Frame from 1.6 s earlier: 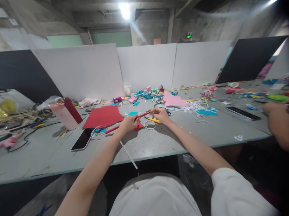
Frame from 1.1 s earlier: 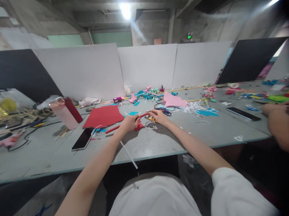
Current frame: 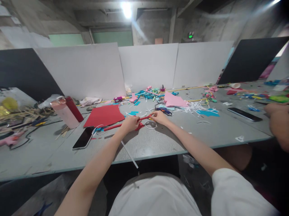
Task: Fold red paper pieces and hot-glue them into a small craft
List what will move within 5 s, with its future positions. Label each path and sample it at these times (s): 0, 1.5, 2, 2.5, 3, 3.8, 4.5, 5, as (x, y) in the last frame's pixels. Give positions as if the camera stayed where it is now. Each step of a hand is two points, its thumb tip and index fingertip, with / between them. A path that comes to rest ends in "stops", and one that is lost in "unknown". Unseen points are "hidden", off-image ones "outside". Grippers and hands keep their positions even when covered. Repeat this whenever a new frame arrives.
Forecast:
red rolled paper tube: (128, 124) (128, 124) (128, 120) (128, 119) (128, 116) (129, 115) (133, 114) (130, 119)
left hand: (141, 121)/(139, 123) (140, 120)/(139, 123) (138, 118)/(140, 119) (138, 118)/(140, 119) (138, 116)/(141, 116) (139, 115)/(141, 114) (138, 115)/(140, 114) (144, 119)/(146, 118)

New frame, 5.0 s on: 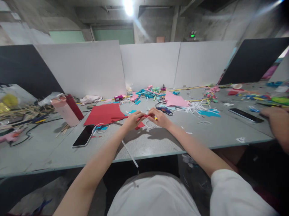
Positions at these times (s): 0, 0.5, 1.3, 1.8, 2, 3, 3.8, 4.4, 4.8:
red rolled paper tube: (131, 118) (127, 118) (125, 119) stops
dark blue hot glue gun: (166, 110) (165, 109) (164, 99) (156, 105) (155, 105) stops
right hand: (149, 117)/(149, 116) (162, 110)/(167, 108) (161, 104)/(165, 102) (154, 110)/(158, 107) stops

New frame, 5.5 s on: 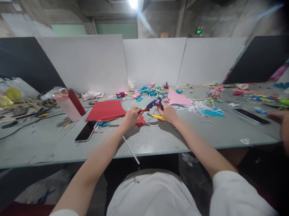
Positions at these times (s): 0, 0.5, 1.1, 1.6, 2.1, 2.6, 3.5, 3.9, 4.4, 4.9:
dark blue hot glue gun: (156, 103) (155, 103) (158, 103) (164, 106) (164, 107) (170, 110) (170, 110) (170, 110) (167, 109) (169, 105)
left hand: (143, 112)/(143, 112) (142, 112)/(142, 112) (142, 111)/(143, 111) (144, 112)/(146, 109) (144, 112)/(145, 110) (146, 114)/(146, 113) (146, 117)/(147, 117) (145, 116)/(146, 116) (142, 115)/(143, 115) (141, 115)/(142, 115)
right hand: (158, 108)/(159, 106) (158, 107)/(159, 106) (160, 107)/(161, 106) (164, 109)/(167, 110) (163, 107)/(165, 106) (153, 111)/(150, 111) (150, 116)/(151, 117) (150, 115)/(150, 116) (165, 112)/(168, 110) (168, 109)/(169, 108)

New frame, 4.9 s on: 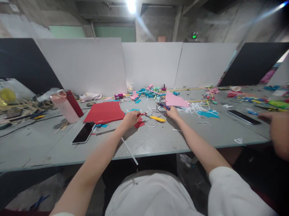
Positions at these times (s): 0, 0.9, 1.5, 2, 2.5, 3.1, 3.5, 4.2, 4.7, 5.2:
red rolled paper tube: (122, 119) (122, 120) (122, 120) (123, 119) (123, 119) (119, 119) (118, 119) (116, 120) (114, 122) (114, 122)
dark blue hot glue gun: (167, 107) (168, 105) (169, 104) (170, 106) (170, 107) (170, 108) (168, 108) (173, 110) stops
left hand: (140, 116)/(141, 116) (141, 117)/(142, 117) (141, 116)/(141, 116) (141, 117)/(142, 116) (140, 117)/(142, 116) (132, 113)/(134, 112) (128, 115)/(131, 112) (127, 113)/(129, 113) stops

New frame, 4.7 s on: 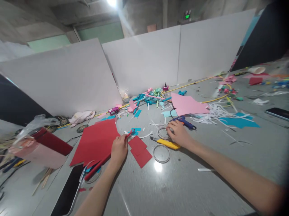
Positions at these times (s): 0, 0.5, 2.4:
left hand: (126, 139)/(127, 136) (127, 140)/(129, 137) (78, 197)/(77, 190)

